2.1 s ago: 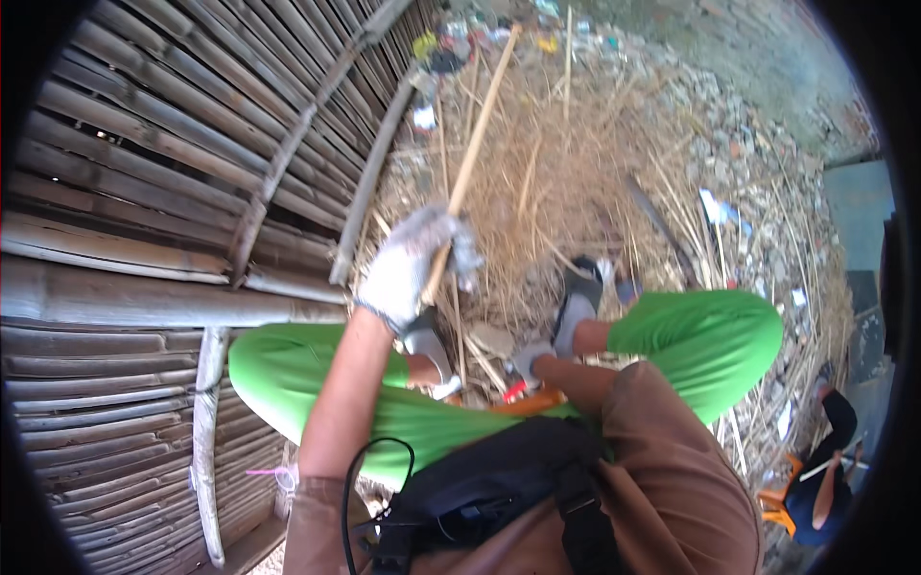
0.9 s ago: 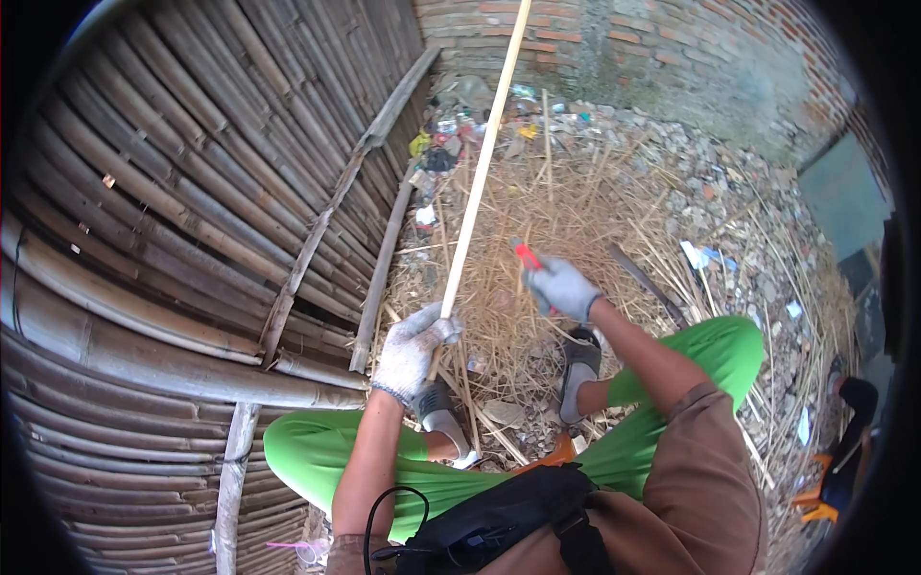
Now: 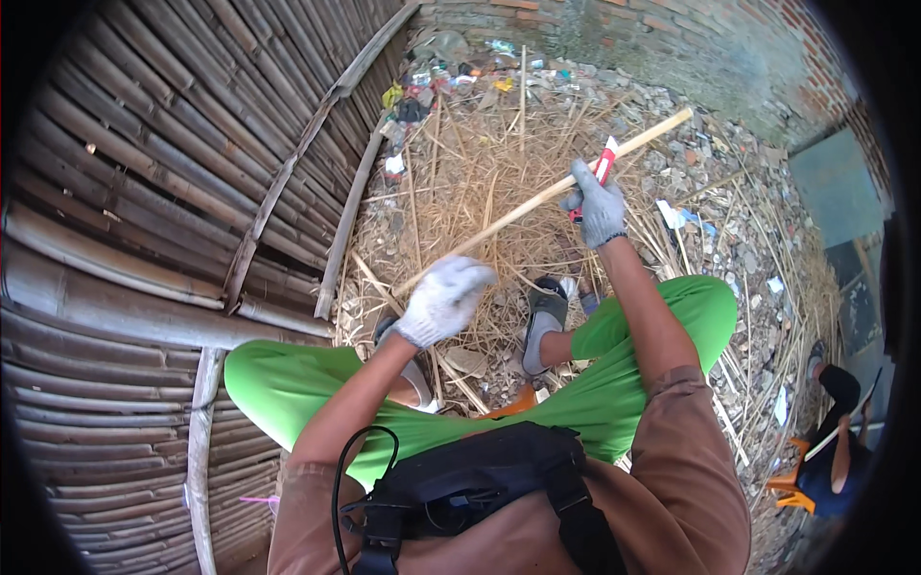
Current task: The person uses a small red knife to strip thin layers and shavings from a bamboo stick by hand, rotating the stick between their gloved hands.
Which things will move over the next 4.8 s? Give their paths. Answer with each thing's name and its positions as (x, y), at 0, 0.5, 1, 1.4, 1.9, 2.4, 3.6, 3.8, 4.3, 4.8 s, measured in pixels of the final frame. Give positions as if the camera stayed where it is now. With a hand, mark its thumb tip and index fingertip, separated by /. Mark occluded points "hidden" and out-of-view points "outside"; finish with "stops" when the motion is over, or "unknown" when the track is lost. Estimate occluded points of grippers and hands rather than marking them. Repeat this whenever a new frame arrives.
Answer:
long thin bamboo stick: (538, 200) (485, 202) (511, 176) (442, 147) (412, 139) (455, 140) (460, 231) (457, 233) (376, 280) (337, 305)
small red utility knife: (603, 168) (598, 180) (600, 172) (586, 180) (575, 179) (570, 181) (541, 200) (543, 195) (514, 216) (434, 225)
left hand: (479, 287)/(491, 275) (424, 259)/(422, 228) (447, 273)/(441, 284) (438, 255)/(445, 253) (425, 242)/(430, 254) (443, 255)/(442, 268) (423, 260)/(431, 230) (418, 259)/(421, 240) (364, 290)/(363, 285) (343, 302)/(337, 303)
right hand: (576, 163)/(577, 175) (577, 165)/(576, 178) (580, 163)/(572, 178) (567, 175)/(563, 188) (555, 180)/(553, 188) (549, 185)/(551, 192) (511, 201)/(510, 216) (516, 198)/(514, 217) (513, 229)/(511, 226) (433, 241)/(435, 247)

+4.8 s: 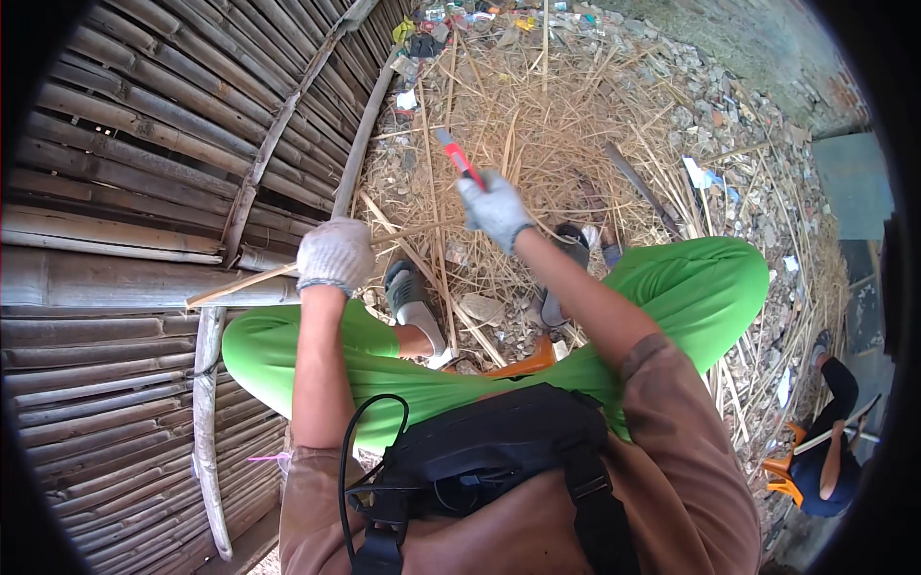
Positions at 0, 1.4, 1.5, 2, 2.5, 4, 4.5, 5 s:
long thin bamboo stick: (353, 247) (394, 224) (399, 219) (398, 201) (413, 225) (411, 230) stops
small red utility knife: (462, 162) (550, 175) (542, 180) (478, 213) (470, 211) (463, 243) (458, 248) (448, 247)
left hand: (359, 244)/(353, 245) (314, 240)/(311, 193) (339, 230)/(335, 185) (372, 180)/(373, 150) (397, 228)/(400, 190) (350, 247)/(359, 222) (360, 245)/(366, 221) (341, 247)/(345, 225)
right hand: (461, 180)/(462, 186) (540, 181)/(536, 191) (532, 187)/(530, 194) (479, 222)/(483, 226) (469, 219)/(478, 222) (460, 246)/(467, 255) (452, 252)/(461, 265) (446, 248)/(453, 257)

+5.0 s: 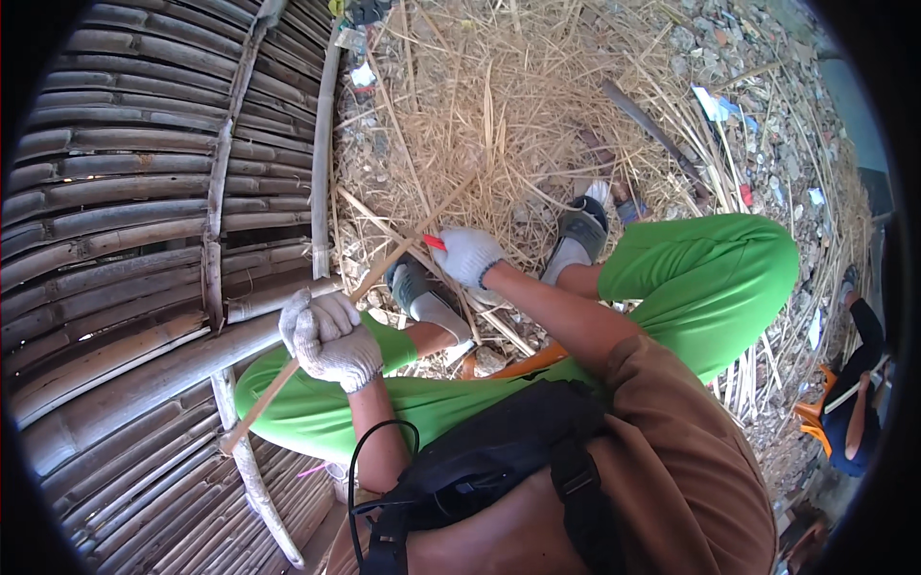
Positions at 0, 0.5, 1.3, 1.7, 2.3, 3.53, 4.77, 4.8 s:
long thin bamboo stick: (371, 277) (374, 281) (421, 224) (433, 261) (465, 265) (489, 271) (461, 273) (459, 274)
small red utility knife: (435, 243) (446, 230) (474, 142) (489, 193) (495, 238) (537, 176) (486, 223) (480, 232)
left hand: (303, 318)/(300, 291) (308, 317)/(308, 291) (385, 273)/(404, 255) (442, 285)/(452, 268) (472, 266)/(481, 276) (486, 280)/(495, 296) (459, 278)/(477, 291) (457, 279)/(476, 292)
right hand: (432, 247)/(443, 251) (444, 234)/(456, 243) (429, 156)/(434, 173) (472, 206)/(484, 202) (490, 237)/(509, 234) (534, 182)/(541, 178) (481, 227)/(495, 222) (476, 236)/(489, 229)

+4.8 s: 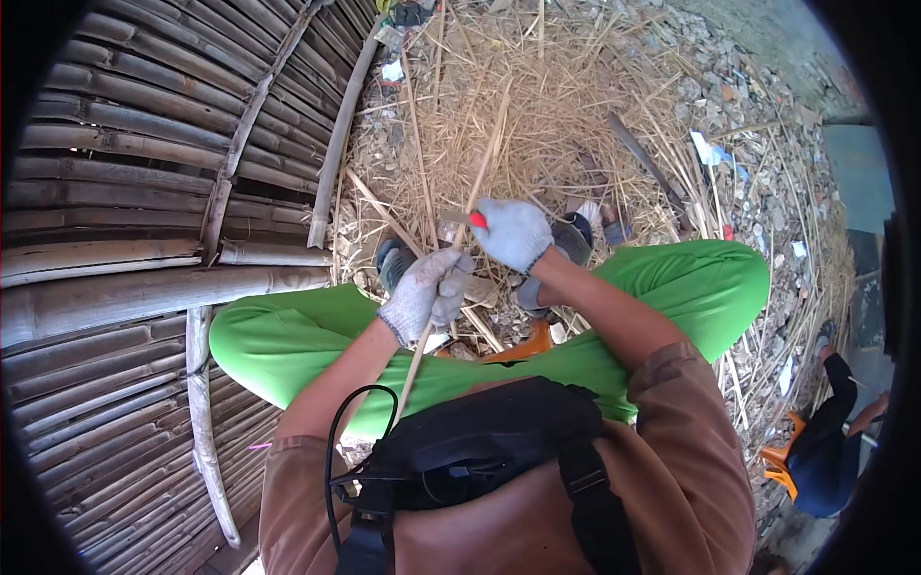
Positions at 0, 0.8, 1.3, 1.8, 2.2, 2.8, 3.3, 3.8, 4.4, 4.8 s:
long thin bamboo stick: (455, 249) (455, 253) (474, 280) (472, 281) (456, 283) (437, 249) (429, 256) (440, 264) stops
small red utility knife: (478, 220) (488, 210) (570, 161) (566, 163) (654, 170) (480, 209) (454, 247) (481, 221) (460, 252) (474, 215)
left hand: (452, 252)/(468, 268) (453, 253)/(462, 276) (471, 277)/(477, 303) (468, 284)/(476, 310) (431, 307)/(428, 333) (438, 263)/(446, 257) (432, 263)/(437, 272) (448, 271)/(447, 278) (446, 273)/(444, 274) (439, 274)/(437, 278)
right hand: (474, 222)/(486, 220) (490, 210)/(500, 206) (568, 161)/(573, 162) (568, 168)/(575, 170) (651, 171)/(655, 183) (475, 212)/(490, 209) (453, 253)/(466, 249) (481, 225)/(490, 227) (465, 255)/(476, 251) (474, 222)/(484, 218)

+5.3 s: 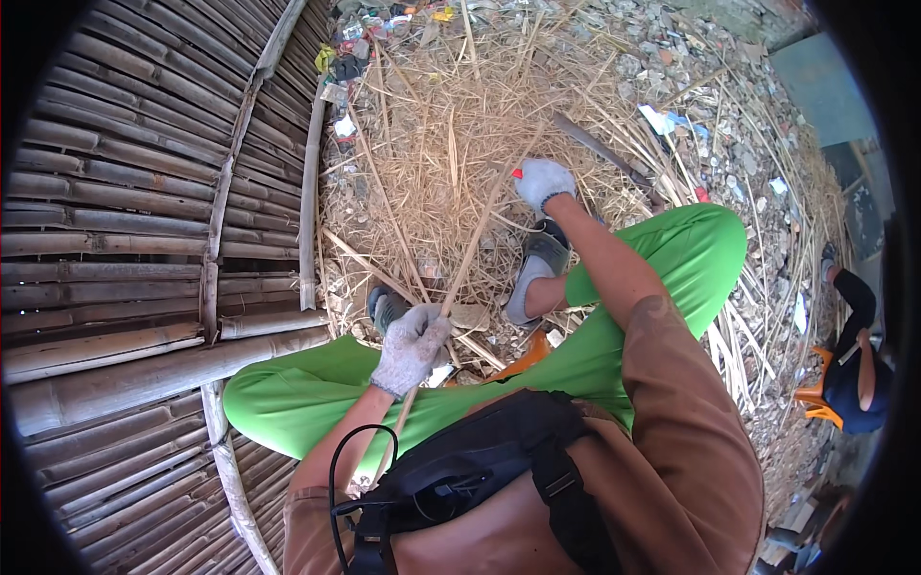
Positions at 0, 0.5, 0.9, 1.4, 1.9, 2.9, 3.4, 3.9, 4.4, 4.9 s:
long thin bamboo stick: (445, 309) (433, 298) (416, 291) (421, 297) (422, 296) (413, 287) (413, 293) (419, 300) (423, 299) (428, 307)
small red utility knife: (518, 174) (565, 154) (442, 248) (444, 251) (456, 219) (477, 175) (440, 232) (459, 211) (456, 215) (486, 166)
left hand: (445, 320)/(444, 319) (432, 306)/(437, 318) (419, 304)/(423, 305) (425, 315)/(423, 316) (423, 314)/(419, 308) (412, 295)/(423, 301) (412, 304)/(423, 316) (418, 311)/(433, 314) (421, 310)/(432, 318) (424, 318)/(436, 324)
right hand: (516, 178)/(526, 179) (556, 156)/(567, 164) (441, 253)/(454, 248) (447, 256)/(459, 254) (460, 225)/(463, 221) (469, 176)/(484, 181) (438, 235)/(451, 232) (459, 217)/(470, 214) (458, 222)/(469, 222) (488, 174)/(495, 176)

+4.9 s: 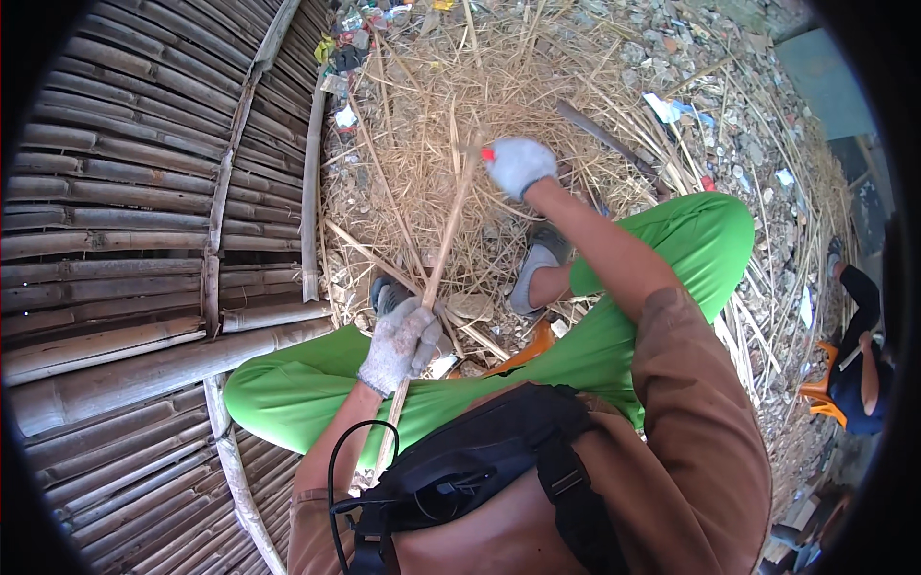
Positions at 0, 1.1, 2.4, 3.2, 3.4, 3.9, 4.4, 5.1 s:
long thin bamboo stick: (429, 298) (414, 286) (412, 275) (439, 293) (438, 289) (414, 279) (425, 287) (424, 307)
small red utility knife: (488, 154) (450, 209) (427, 251) (504, 138) (501, 145) (432, 237) (446, 229) (555, 144)
left hand: (425, 309)/(437, 315) (414, 296)/(425, 312) (409, 289)/(423, 284) (432, 310)/(446, 307) (430, 306)/(446, 305) (416, 288)/(424, 298) (422, 297)/(428, 314) (417, 323)/(429, 326)
right hand: (490, 161)/(497, 163) (450, 218)/(466, 218) (430, 255)/(443, 249) (505, 143)/(516, 142) (500, 151)/(510, 153) (441, 239)/(448, 233) (450, 233)/(461, 227) (554, 153)/(563, 154)

